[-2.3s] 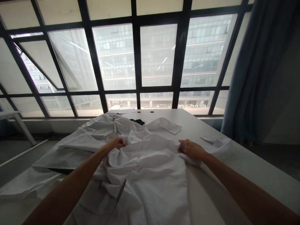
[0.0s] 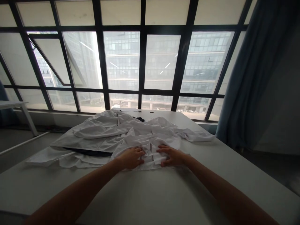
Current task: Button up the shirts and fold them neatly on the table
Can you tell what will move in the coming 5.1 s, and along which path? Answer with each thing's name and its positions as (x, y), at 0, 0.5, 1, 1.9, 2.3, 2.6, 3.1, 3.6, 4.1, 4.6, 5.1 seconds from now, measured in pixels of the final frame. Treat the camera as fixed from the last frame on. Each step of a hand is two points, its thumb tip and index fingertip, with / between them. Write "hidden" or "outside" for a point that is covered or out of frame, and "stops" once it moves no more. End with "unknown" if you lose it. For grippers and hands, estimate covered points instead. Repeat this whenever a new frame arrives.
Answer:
left hand: (144, 162)/(147, 156) (142, 153)/(142, 155) (144, 159)/(144, 159) (148, 155)/(140, 161) (151, 176)/(153, 166) (150, 177)/(151, 171) (155, 166)/(153, 170) (150, 178)/(154, 167) (154, 158)/(155, 152) (156, 157)/(158, 159) (156, 157)/(157, 158)
right hand: (162, 168)/(156, 152) (161, 155)/(160, 157) (165, 148)/(170, 155) (167, 154)/(166, 155) (166, 172)/(163, 163) (173, 161)/(168, 162) (197, 155)/(193, 155) (162, 161)/(164, 160) (186, 171)/(188, 168) (158, 161)/(162, 163) (159, 161)/(161, 161)

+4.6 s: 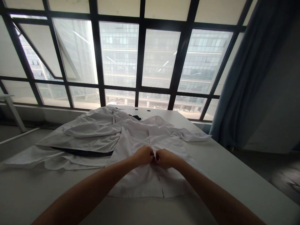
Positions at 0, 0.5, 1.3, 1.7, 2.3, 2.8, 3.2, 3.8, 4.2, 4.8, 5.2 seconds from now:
left hand: (152, 158)/(154, 159) (152, 158)/(153, 159) (152, 154)/(152, 155) (151, 153)/(152, 154) (152, 152)/(151, 156) (153, 151)/(152, 157) stops
right hand: (154, 162)/(158, 163) (155, 162)/(156, 162) (153, 157)/(154, 157) (156, 154)/(156, 155) (152, 152)/(155, 154) (152, 151)/(154, 153) (152, 150)/(154, 152) (152, 152)/(154, 152) (152, 154)/(153, 155) (151, 152)/(154, 153) (151, 154)/(153, 153)

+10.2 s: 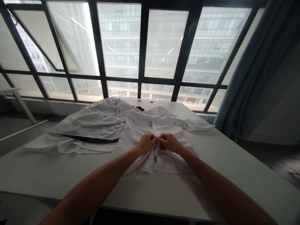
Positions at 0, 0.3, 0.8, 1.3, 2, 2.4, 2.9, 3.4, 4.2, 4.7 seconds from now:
white button-up shirt: (154, 129) (154, 129) (154, 130) (154, 132) (157, 144) stops
left hand: (157, 138)/(157, 142) (156, 138)/(156, 143) (158, 142)/(156, 145) (158, 151)/(155, 141) (165, 160)/(159, 160) (154, 133)/(153, 135) (153, 132)/(154, 132) (154, 134)/(154, 134) (153, 129)/(153, 131) (154, 131)/(154, 134)
right hand: (158, 140)/(159, 142) (159, 140)/(160, 142) (158, 142)/(159, 145) (167, 151)/(170, 145) (178, 161)/(180, 154) (154, 132)/(157, 135) (156, 132)/(156, 134) (155, 136)/(156, 134) (156, 130)/(156, 132) (155, 130)/(155, 130)

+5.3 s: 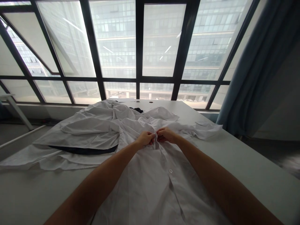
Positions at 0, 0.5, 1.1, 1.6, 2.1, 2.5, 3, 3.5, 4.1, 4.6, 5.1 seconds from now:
white button-up shirt: (160, 151) (160, 152) (160, 151) (161, 151) (160, 151) (160, 151) (160, 151) (161, 162) (162, 167) (163, 162) (163, 162)
left hand: (156, 134)/(155, 140) (158, 134)/(156, 139) (154, 134)/(154, 139) (154, 134)/(153, 140) (152, 134)/(150, 138) (153, 134)/(153, 138) (154, 136)/(152, 135) (154, 147)/(154, 140) (153, 139)/(154, 139) (155, 136)/(156, 137) (156, 135)/(155, 135)
right hand: (156, 136)/(156, 135) (154, 137)/(155, 137) (154, 137)/(155, 138) (155, 137)/(156, 138) (153, 136)/(154, 137) (152, 135)/(156, 136) (155, 135)/(157, 137) (160, 145)/(162, 139) (154, 138)/(156, 138) unknown

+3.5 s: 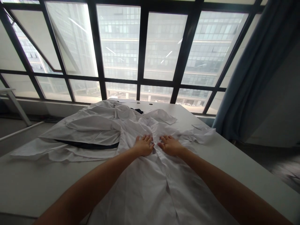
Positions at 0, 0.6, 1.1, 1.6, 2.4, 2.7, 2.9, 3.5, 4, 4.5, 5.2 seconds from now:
left hand: (153, 145)/(153, 139) (152, 137)/(153, 138) (154, 135)/(155, 136) (155, 135)/(154, 134) (157, 130)/(153, 134) unknown
right hand: (158, 143)/(160, 138) (154, 137)/(155, 137) unknown

